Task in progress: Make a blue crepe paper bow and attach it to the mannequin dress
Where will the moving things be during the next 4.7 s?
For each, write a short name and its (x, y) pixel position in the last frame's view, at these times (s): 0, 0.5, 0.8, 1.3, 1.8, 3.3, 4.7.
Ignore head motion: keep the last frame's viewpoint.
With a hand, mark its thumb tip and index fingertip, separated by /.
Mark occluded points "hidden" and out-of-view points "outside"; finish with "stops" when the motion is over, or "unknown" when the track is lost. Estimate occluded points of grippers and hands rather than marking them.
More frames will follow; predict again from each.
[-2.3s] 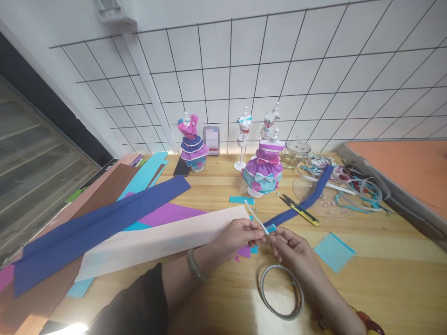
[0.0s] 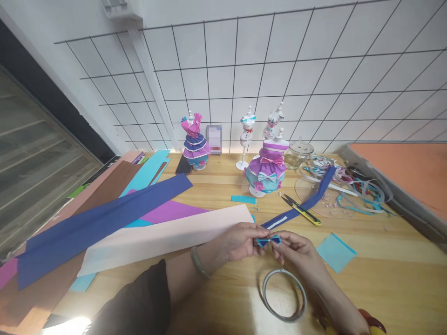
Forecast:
blue and teal crepe paper bow: (269, 240) (276, 231) (277, 230) (274, 230) (272, 231) (272, 241) (261, 230)
thin roll of white tape: (284, 295) (284, 295) (284, 295) (284, 295) (284, 295) (272, 276) (269, 273)
left hand: (269, 233)/(270, 240) (274, 236)/(275, 234) (274, 242)/(279, 225) (269, 234)/(272, 233) (271, 237)/(269, 242) (274, 246)/(268, 246) (264, 229)/(259, 230)
right hand: (272, 242)/(269, 242) (276, 233)/(276, 237) (279, 233)/(278, 234) (274, 234)/(273, 234) (273, 234)/(269, 229) (282, 229)/(270, 227) (301, 220)/(294, 216)

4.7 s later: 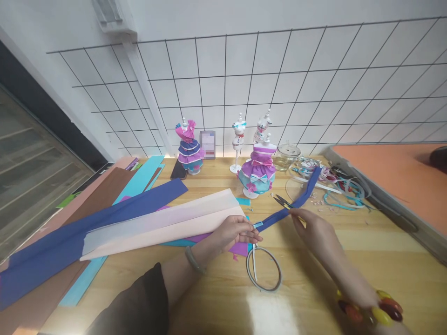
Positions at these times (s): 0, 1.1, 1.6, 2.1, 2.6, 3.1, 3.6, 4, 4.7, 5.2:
yellow and black thread snips: (290, 209) (274, 240) (269, 236) (268, 238) (269, 238) (292, 239) (317, 252) stops
right hand: (291, 218)/(285, 215) (274, 245)/(273, 243) (273, 240)/(270, 244) (272, 240)/(271, 244) (272, 241)/(269, 245) (290, 244)/(286, 241) (268, 236)/(258, 224) (262, 237)/(252, 233) (265, 235)/(253, 230) (266, 237)/(256, 232)

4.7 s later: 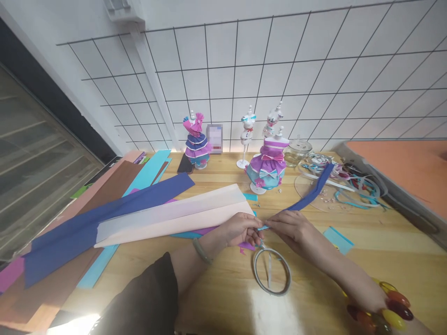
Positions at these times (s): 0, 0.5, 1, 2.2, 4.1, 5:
blue and teal crepe paper bow: (262, 228) (262, 229) (260, 232) (267, 230) (272, 224) (269, 218)
thin roll of white tape: (271, 271) (271, 271) (271, 271) (271, 271) (283, 285) (389, 268)
left hand: (264, 228)/(264, 231) (263, 229)/(263, 233) (260, 231)/(264, 238) (276, 235)/(270, 233) (271, 226)/(263, 223) (269, 223)/(268, 222)
right hand: (274, 231)/(261, 225) (274, 232)/(264, 227) (272, 235)/(265, 230) (276, 234)/(270, 240) (282, 258)/(280, 265) (377, 242)/(377, 238)

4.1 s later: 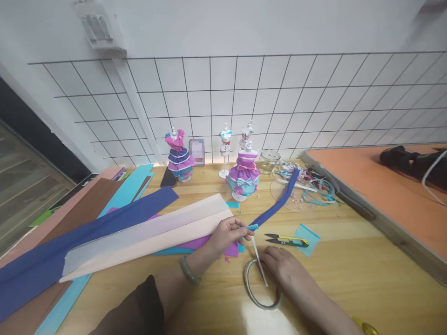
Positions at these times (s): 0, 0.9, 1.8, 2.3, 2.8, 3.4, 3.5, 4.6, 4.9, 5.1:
blue and teal crepe paper bow: (251, 228) (248, 223) (227, 200) (228, 199) (234, 202) stops
thin roll of white tape: (263, 284) (346, 254) (333, 242) stops
left hand: (250, 230)/(244, 229) (248, 227)/(247, 226) (229, 204)/(230, 204) (226, 199)/(228, 199) (235, 207)/(234, 204) (233, 204)/(233, 208) (234, 205)/(233, 208) (234, 208)/(233, 209) (234, 207)/(233, 210) (229, 203)/(235, 203)
right hand: (263, 260)/(262, 267) (335, 233)/(336, 229) (239, 201)/(235, 201) (239, 200)/(237, 199) (238, 201)/(234, 197) (235, 200)/(235, 209) (235, 201)/(236, 210) (234, 199)/(235, 207) (234, 199)/(235, 207) (235, 195)/(236, 202)

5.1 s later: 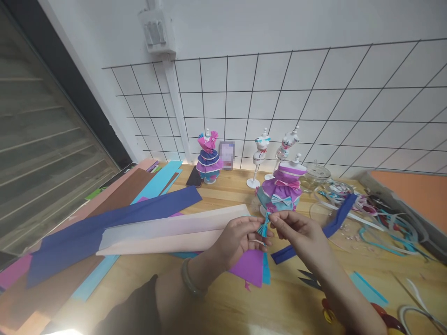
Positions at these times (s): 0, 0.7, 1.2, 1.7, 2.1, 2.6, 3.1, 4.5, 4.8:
blue and teal crepe paper bow: (265, 223) (261, 227) (262, 225) (258, 221) (260, 225) (257, 219) (261, 223) (255, 219) (255, 218)
left hand: (262, 224)/(268, 225) (260, 219)/(259, 224) (260, 218)/(262, 213) (259, 219)/(256, 219) (263, 223)/(260, 223) (256, 216)/(255, 216) (260, 222)/(259, 221) (254, 217)/(253, 216) (253, 215)/(253, 215)
right hand: (271, 216)/(270, 224) (266, 220)/(264, 228) (269, 219)/(266, 227) (268, 220)/(264, 224) (267, 221)/(263, 225) (268, 223)/(263, 224) (265, 224)/(266, 231) (268, 221)/(264, 214) (265, 222)/(264, 230)

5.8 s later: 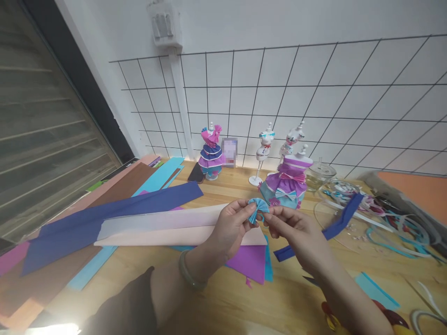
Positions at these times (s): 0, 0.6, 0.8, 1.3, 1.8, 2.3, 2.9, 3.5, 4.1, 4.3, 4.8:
blue and teal crepe paper bow: (258, 208) (254, 206) (255, 206) (259, 206) (277, 209) (265, 210) (264, 209) (261, 209) (259, 208) (258, 209) (254, 209)
left hand: (256, 204)/(257, 207) (252, 202)/(253, 204) (253, 202)/(254, 205) (255, 204)/(257, 206) (251, 197)/(263, 204) (267, 214)/(265, 213) (267, 212)/(267, 210) (259, 207)/(261, 212) (259, 208)/(259, 200) (260, 211)/(257, 200) (257, 208)/(250, 195)
right hand: (265, 212)/(265, 219) (258, 213)/(261, 221) (259, 213)/(261, 222) (252, 217)/(252, 222) (288, 213)/(282, 205) (282, 210)/(280, 194) (270, 209)/(270, 197) (265, 214)/(264, 200) (264, 213)/(264, 200) stops

